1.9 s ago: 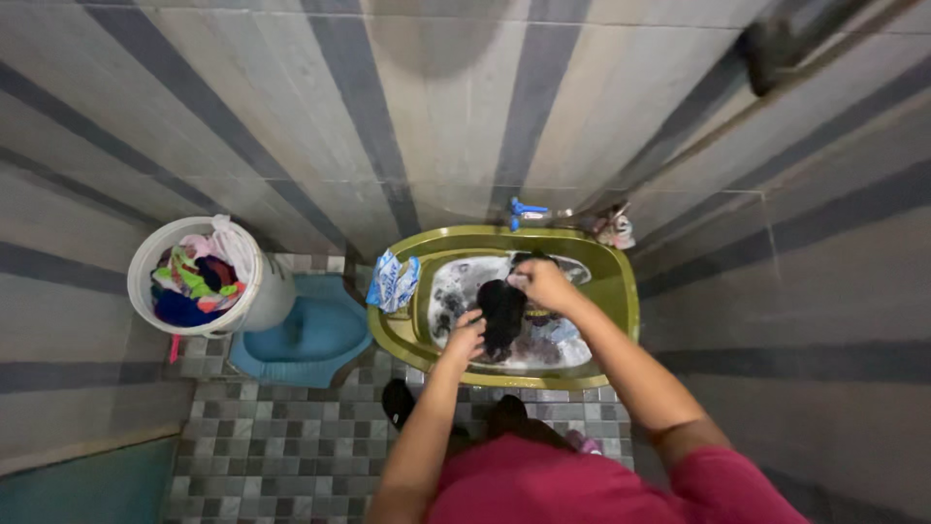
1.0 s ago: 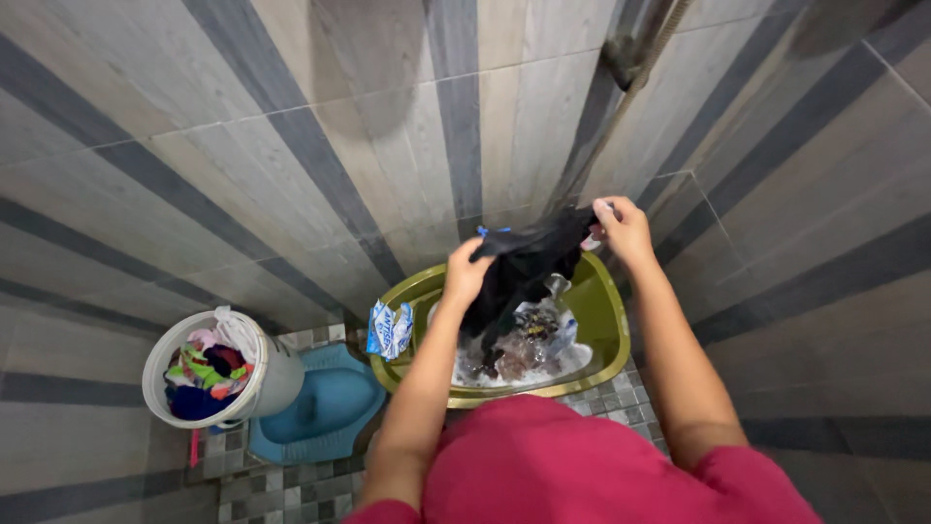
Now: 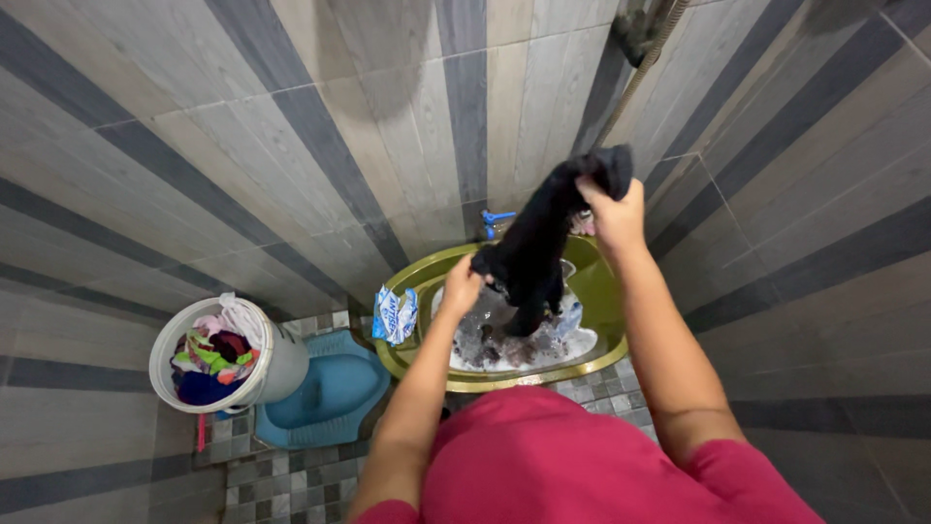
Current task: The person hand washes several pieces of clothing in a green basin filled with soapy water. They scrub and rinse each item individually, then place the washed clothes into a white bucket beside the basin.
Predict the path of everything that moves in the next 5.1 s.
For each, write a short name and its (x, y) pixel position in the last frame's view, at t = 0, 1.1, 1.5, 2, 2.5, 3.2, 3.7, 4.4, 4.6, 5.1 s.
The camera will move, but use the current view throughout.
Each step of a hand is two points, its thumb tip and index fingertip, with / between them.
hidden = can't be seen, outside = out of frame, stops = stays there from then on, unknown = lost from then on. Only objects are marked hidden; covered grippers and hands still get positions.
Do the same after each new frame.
black garment: (535, 245) (528, 281) (541, 276) (531, 293) (514, 292) (544, 285) (530, 263) (515, 289) (501, 290) (469, 287)
left hand: (485, 270)/(484, 257) (479, 267)/(482, 269) (521, 285)/(516, 277) (546, 256)/(548, 243) (520, 255)/(534, 258) (518, 246)/(547, 255) (547, 296)/(528, 288) (517, 311)/(499, 286) (499, 318)/(490, 305) (476, 340)/(461, 330)
right hand: (581, 182)/(581, 172) (577, 218)/(572, 206) (579, 231)/(571, 217) (537, 278)/(541, 248) (508, 278)/(521, 276) (541, 253)/(517, 259) (530, 215)/(530, 215) (494, 280)/(500, 264) (482, 289)/(481, 269) (477, 285)/(479, 267)

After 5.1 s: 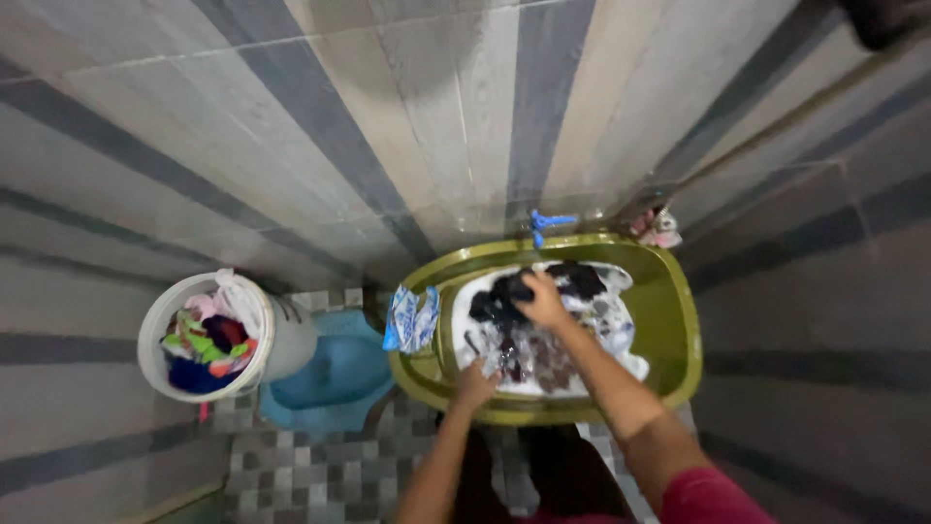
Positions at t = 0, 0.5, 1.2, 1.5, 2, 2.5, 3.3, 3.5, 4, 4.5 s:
black garment: (502, 301) (507, 293) (516, 304) (519, 313) (569, 329) (555, 304) (564, 320) (555, 327) (541, 330) (542, 327)
left hand: (504, 367)/(486, 349) (514, 342)/(507, 339) (505, 264)/(534, 270) (521, 263)/(542, 268) (537, 268)/(572, 277) (574, 334)/(568, 307) (554, 291)/(550, 277) (553, 294)/(547, 280) (545, 290)/(524, 276) (481, 320)/(471, 328)
right hand: (513, 301)/(517, 278) (536, 339)/(522, 320) (502, 304)/(502, 294) (513, 269)/(517, 275) (590, 260)/(547, 258) (593, 202)/(590, 198) (593, 309)/(575, 264) (592, 295)/(581, 247) (568, 292)/(554, 282) (570, 272)/(560, 253)

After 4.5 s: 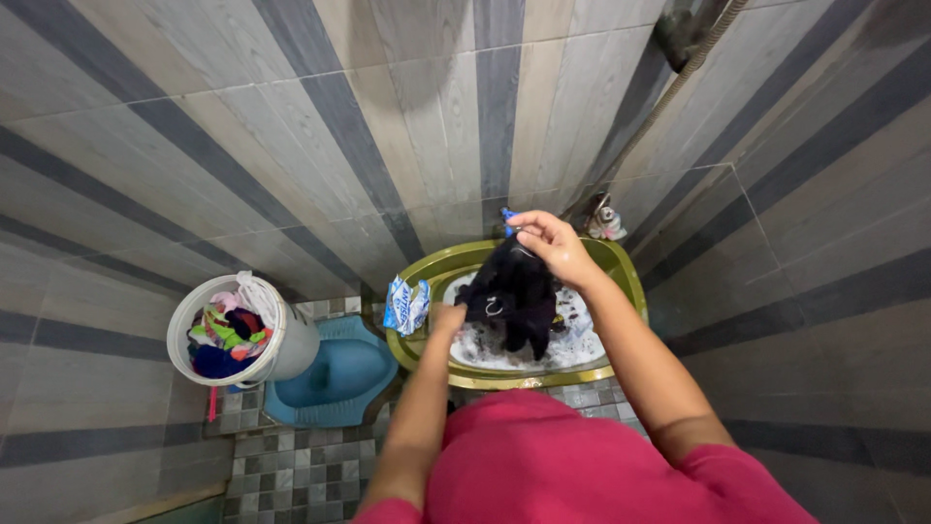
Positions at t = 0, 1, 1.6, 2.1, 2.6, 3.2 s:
black garment: (512, 294) (501, 303) (506, 319) (506, 304) (525, 277) (501, 305)
left hand: (468, 300)/(461, 309) (496, 303)/(480, 293) (493, 295)/(481, 291) (455, 300)/(457, 302) (519, 258)/(513, 259) (508, 272)/(523, 277)
right hand: (522, 240)/(515, 228) (504, 300)/(511, 279) (515, 288)/(516, 279) (557, 284)/(548, 281) (527, 275)/(522, 245) (502, 272)/(502, 271)

